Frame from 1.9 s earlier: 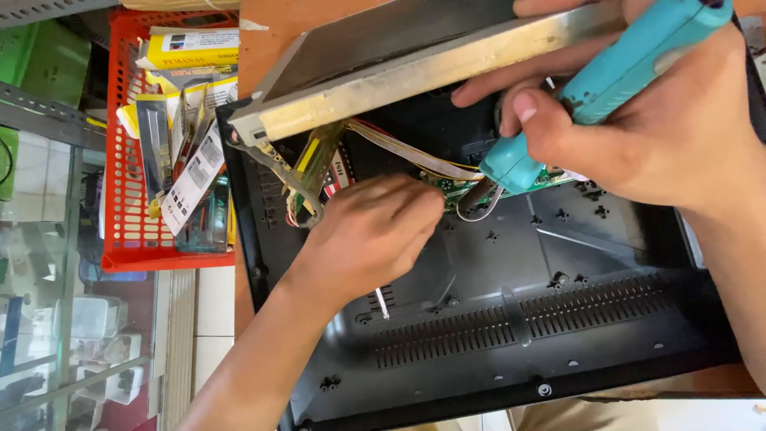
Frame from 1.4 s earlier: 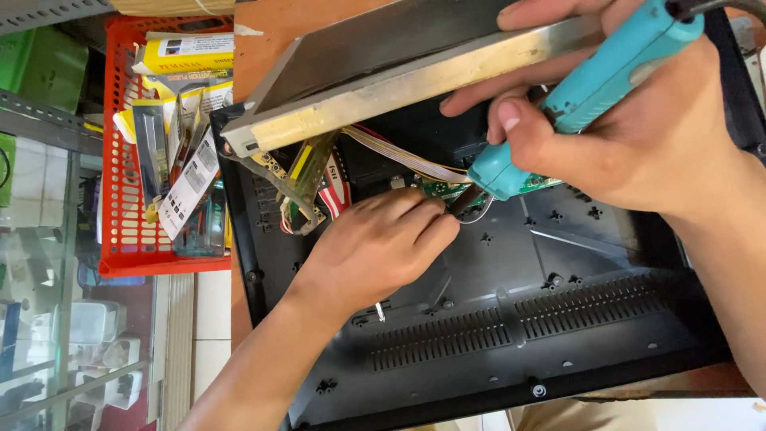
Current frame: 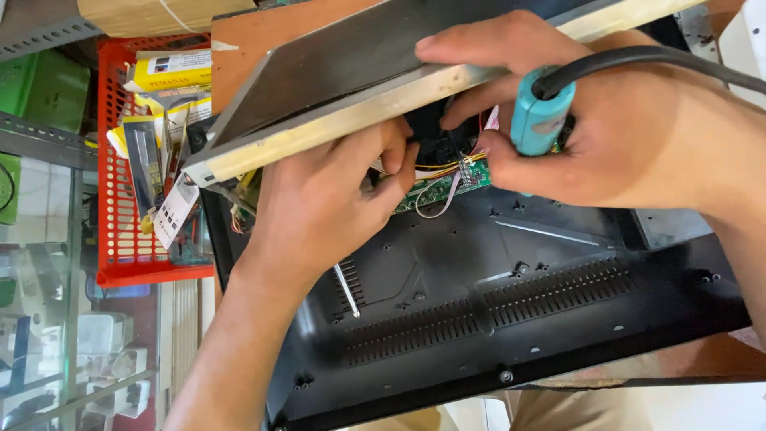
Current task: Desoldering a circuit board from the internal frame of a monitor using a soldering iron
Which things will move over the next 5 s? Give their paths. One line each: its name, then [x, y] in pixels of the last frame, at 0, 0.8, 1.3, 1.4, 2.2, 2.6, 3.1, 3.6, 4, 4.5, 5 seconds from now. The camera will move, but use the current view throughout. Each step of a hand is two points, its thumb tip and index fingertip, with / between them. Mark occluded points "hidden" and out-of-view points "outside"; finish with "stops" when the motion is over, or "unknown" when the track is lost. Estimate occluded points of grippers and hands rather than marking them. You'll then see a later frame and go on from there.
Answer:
teal soldering iron: [536, 120] [626, 124] [600, 99] [597, 86] [590, 89] [587, 100] [590, 98] [592, 93] [596, 94] [619, 100] [620, 104]
LCD panel with metal frame: [407, 66] [425, 73] [416, 67] [398, 60] [412, 67] [417, 76] [420, 73] [418, 73] [418, 69] stops
left hand: [402, 136]/[383, 160] [443, 196]/[443, 214] [456, 171]/[456, 188] [450, 169]/[452, 179] [452, 171]/[465, 182] [457, 170]/[468, 185] [456, 166]/[467, 185] [453, 171]/[459, 190] [453, 179]/[452, 196] [462, 183]/[456, 205] [455, 177]/[457, 195]
right hand: [491, 142]/[427, 49] [626, 35]/[563, 28] outside/[642, 15] outside/[685, 6] outside outside outside outside/[586, 12] outside outside/[585, 1] outside/[580, 2]

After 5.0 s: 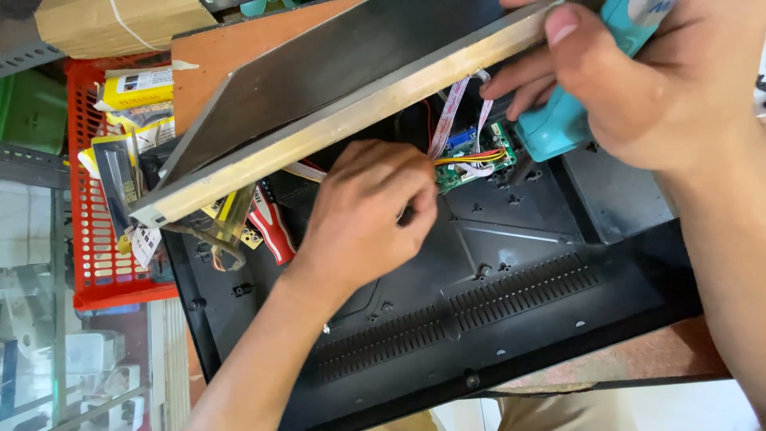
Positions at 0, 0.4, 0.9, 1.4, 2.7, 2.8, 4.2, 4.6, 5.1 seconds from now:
teal soldering iron: [565, 110] [565, 118] [553, 115] [549, 123] [681, 119] [740, 108] [742, 143] [735, 248] [671, 239]
LCD panel with metal frame: [365, 79] [375, 75] [369, 69] [380, 61] [424, 56] [424, 66] [439, 67] [434, 112] [432, 111]
left hand: [418, 186]/[419, 205] [379, 251]/[378, 260] [325, 314]/[309, 342] [161, 269]/[162, 275] [345, 178]/[339, 202] [345, 180]/[336, 210] [321, 220]/[324, 239] [332, 298]/[330, 299] [366, 294]/[365, 300]
right hand: [554, 6]/[520, 12] [553, 23]/[518, 20] [565, 16]/[560, 36] [567, 16]/[540, 17] [694, 44]/outside outside [745, 23]/outside [738, 146]/[752, 146] [666, 188]/[666, 166]

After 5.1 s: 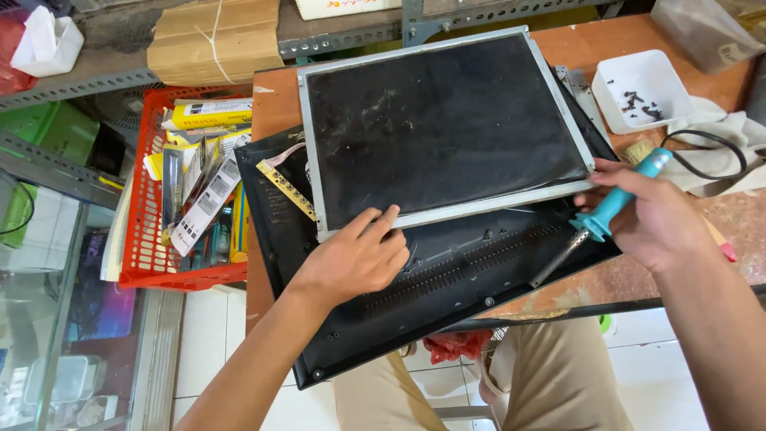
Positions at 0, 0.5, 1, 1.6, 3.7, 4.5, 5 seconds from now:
teal soldering iron: [604, 213] [628, 218] [546, 242] [495, 243] [576, 350] [488, 223] [481, 222]
LCD panel with metal frame: [440, 126] [436, 127] [458, 126] stops
left hand: [397, 241]/[394, 251] [367, 243]/[381, 257] [435, 224]/[428, 231] [456, 229]/[440, 228] [497, 391]/[487, 396] [389, 354]/[372, 389] [440, 203]/[449, 189]
right hand: [595, 177]/[594, 165] [630, 191]/[602, 162] [539, 203]/[529, 191] [482, 202]/[478, 188] [577, 310]/[572, 301] [470, 188]/[478, 179] [460, 188]/[468, 179]

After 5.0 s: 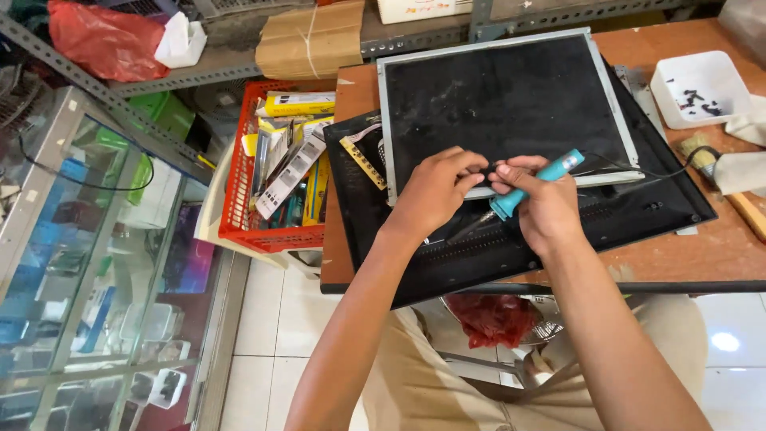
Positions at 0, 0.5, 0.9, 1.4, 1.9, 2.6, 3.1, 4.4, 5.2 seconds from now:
teal soldering iron: [515, 199] [521, 200] [520, 192] [617, 205] [681, 156] [722, 140] hidden [566, 209] [514, 239]
LCD panel with metal frame: [503, 114] [503, 114] [503, 114] [497, 119] [517, 135] [557, 157] [550, 154] [550, 127] [543, 140]
narrow green inverter circuit board: hidden hidden hidden hidden hidden hidden [425, 216] [426, 184] [379, 168]
left hand: [479, 177]/[488, 166] [431, 140]/[435, 132] [334, 143]/[330, 162] [396, 151]/[381, 181] [409, 160]/[386, 191] [447, 204]/[427, 235] [416, 222]/[416, 229] [431, 180]/[435, 197] [380, 194]/[380, 212]
right hand: [498, 167]/[506, 161] [517, 162]/[512, 156] [518, 155]/[507, 149] [576, 161]/[575, 168] [638, 152]/[657, 159] [686, 160]/[700, 148] [634, 175]/[651, 139] [556, 214]/[587, 198] [559, 210]/[542, 230]

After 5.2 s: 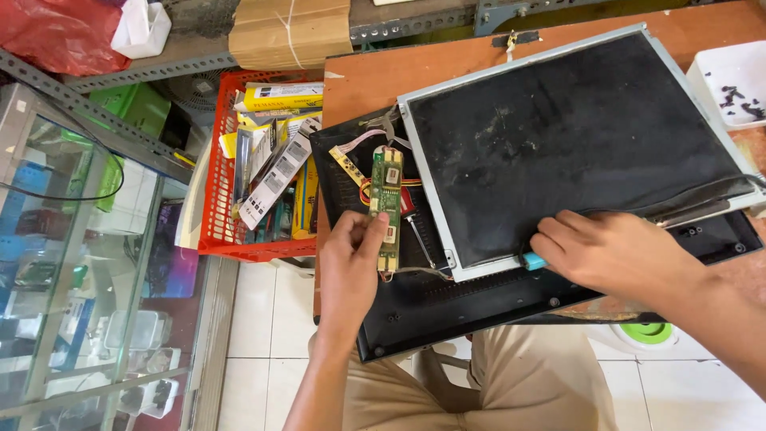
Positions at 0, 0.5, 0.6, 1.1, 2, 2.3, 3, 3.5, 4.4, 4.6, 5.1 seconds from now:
teal soldering iron: [534, 260] [514, 265] [523, 262] [521, 205] [605, 202] [605, 233] [610, 291] [567, 285] [609, 242] [586, 231] [572, 184]
narrow green inverter circuit board: [385, 210] [380, 224] [379, 227] [388, 220] [388, 220] [388, 220] [388, 220] [388, 220] [388, 220] [373, 227] [348, 215]
red and white flag-pattern screwdriver: [407, 204] [407, 204] [407, 204] [407, 204] [513, 193] [533, 220] [541, 293] hidden hidden hidden hidden
left hand: [382, 217]/[382, 236] [386, 227]/[362, 261] [377, 209]/[346, 256] [390, 148]/[366, 168] [466, 158]/[460, 169] [494, 190]/[476, 209] [448, 218]/[414, 251] [444, 218]/[413, 256] [425, 251]/[369, 242] [415, 248]/[372, 240] [433, 231]/[403, 239]
right hand: [586, 229]/[567, 251] [516, 282]/[534, 259] [516, 281]/[537, 254] [510, 217]/[543, 204] [557, 234]/[561, 197] [570, 259]/[588, 234] [595, 313]/[593, 284] [581, 293]/[580, 264] [588, 250]/[607, 233] [570, 242]/[591, 227] [646, 97]/[597, 124]

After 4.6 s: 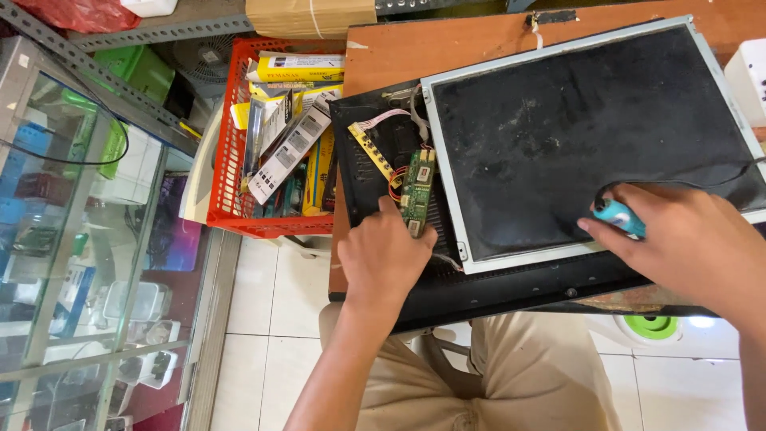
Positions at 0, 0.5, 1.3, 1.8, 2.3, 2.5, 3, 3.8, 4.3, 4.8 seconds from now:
teal soldering iron: [619, 217] [621, 163] [551, 142] [538, 197] [513, 146] stops
narrow green inverter circuit board: [416, 194] [421, 165] [391, 106] [390, 128] [386, 137] [395, 131] [401, 95] [410, 83] [411, 69] [404, 76]
left hand: [432, 229]/[387, 219] [457, 210]/[424, 218] [431, 212]/[403, 217] [425, 196]/[423, 214] [431, 198]/[424, 206] [430, 196]/[418, 203] [433, 185]/[408, 202] [436, 180]/[413, 204] [411, 172]/[424, 194] [420, 173]/[423, 202]
right hand: [592, 230]/[615, 216] [702, 76]/[643, 104] [588, 94]/[577, 126] [552, 151]/[604, 179] [450, 192]/[430, 150] [453, 191]/[436, 141] [451, 186]/[432, 150] [453, 162]/[439, 137] [436, 188]/[444, 107] [441, 181]/[439, 110]

